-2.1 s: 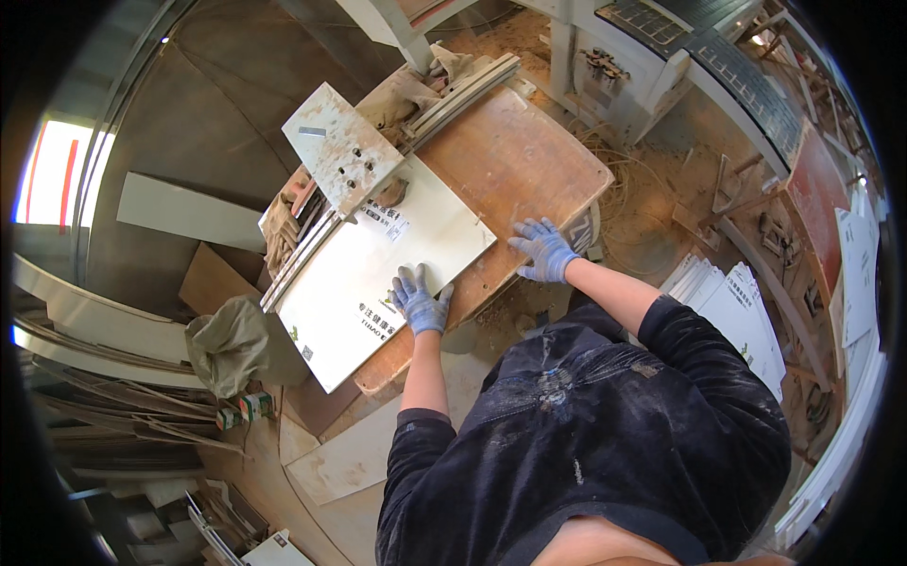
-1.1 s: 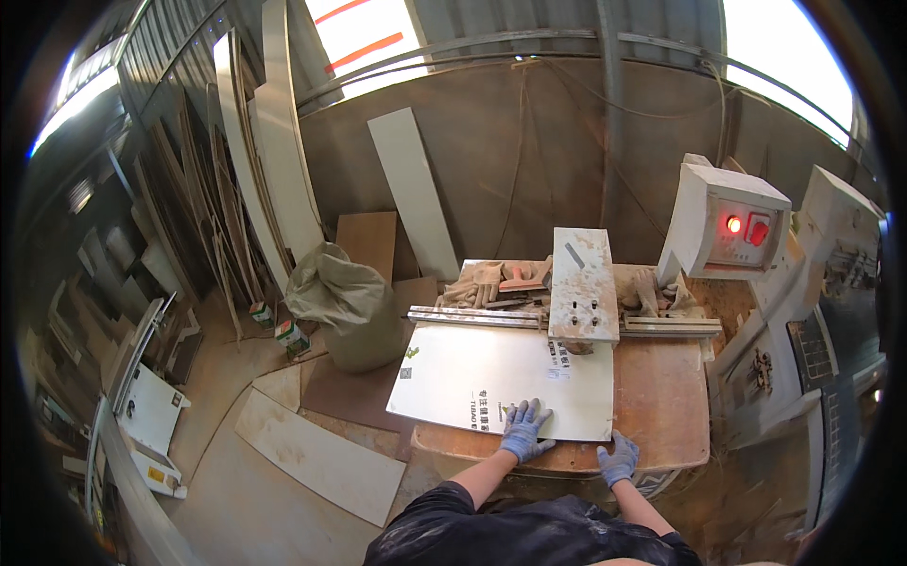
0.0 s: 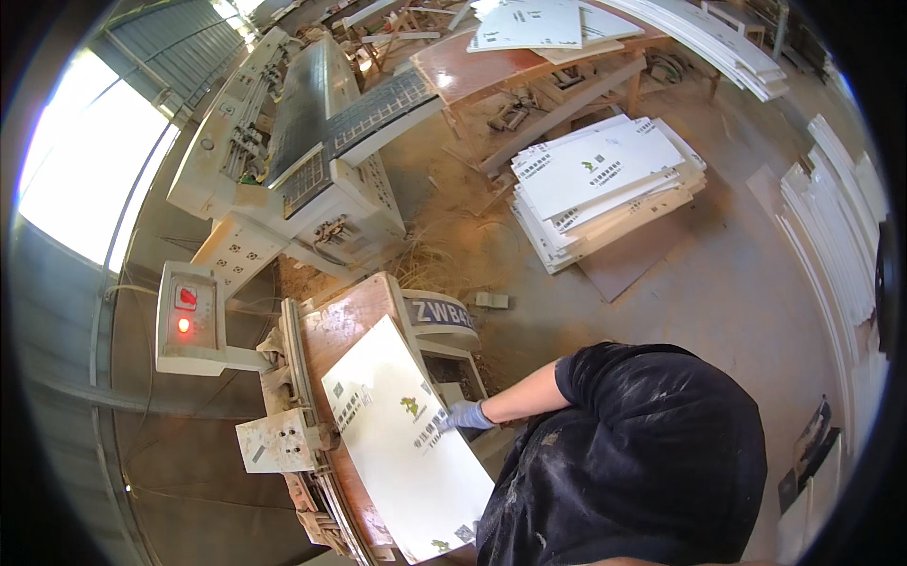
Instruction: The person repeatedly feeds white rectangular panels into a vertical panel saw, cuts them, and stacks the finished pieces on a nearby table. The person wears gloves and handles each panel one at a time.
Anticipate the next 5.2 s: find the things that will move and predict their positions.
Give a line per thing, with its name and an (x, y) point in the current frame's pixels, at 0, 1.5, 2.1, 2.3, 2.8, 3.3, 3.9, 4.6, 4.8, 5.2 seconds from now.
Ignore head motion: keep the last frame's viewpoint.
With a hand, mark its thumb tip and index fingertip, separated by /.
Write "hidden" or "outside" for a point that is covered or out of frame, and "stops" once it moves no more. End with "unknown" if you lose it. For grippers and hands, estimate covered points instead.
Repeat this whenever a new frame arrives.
white rectangular printed panel: (404, 439) (601, 130) (533, 165) stops
wide white printed panel: (527, 24) (527, 24) (533, 32) (554, 43) (614, 90) (578, 125) (546, 235) (483, 294) (439, 316) (391, 341)
left hand: (426, 506)/(423, 509) (547, 199)/(536, 200) (567, 239)/(560, 247) (560, 177)/(553, 188) (576, 159)/(570, 157) (582, 213)/(570, 217) (604, 338)/(584, 347) (547, 384)/(537, 386) (503, 366)/(491, 389) (506, 379)/(485, 419)
right hand: (437, 434)/(440, 424) (619, 140)/(613, 151) (572, 60)/(572, 66) (602, 85)/(601, 91) (674, 95)/(674, 108) (615, 94)/(614, 107) (557, 153)/(560, 169) (495, 206)/(501, 219) (484, 262)/(480, 284) (439, 302)/(446, 306)

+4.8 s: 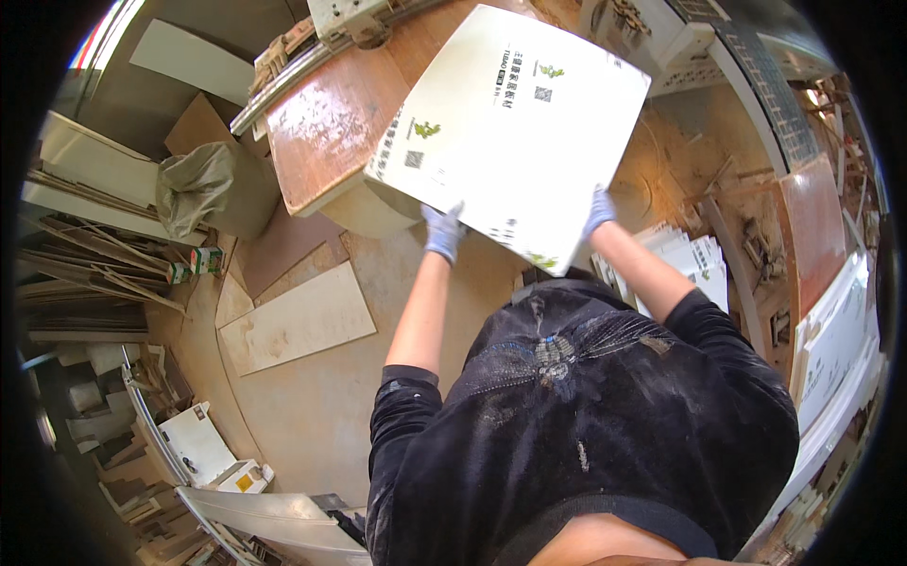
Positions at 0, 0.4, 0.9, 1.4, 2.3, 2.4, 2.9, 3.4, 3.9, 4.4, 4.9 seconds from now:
wide white printed panel: (513, 130) (475, 76) (464, 61) (465, 72) (463, 61) (463, 59) (468, 66) (469, 64) (469, 59) (470, 64) (467, 68)
left hand: (462, 206)/(438, 194) (450, 209)/(404, 191) (434, 181)/(395, 160) unknown
right hand: (586, 181)/(561, 177) (536, 129)/(533, 138) (539, 116)/(533, 127) (544, 114)/(544, 128) (539, 117)/(542, 134) (537, 118)/(541, 134) (535, 116)/(540, 134) (537, 115)/(537, 133) (536, 117)/(538, 134) (536, 118)/(544, 135) (541, 116)/(546, 130)

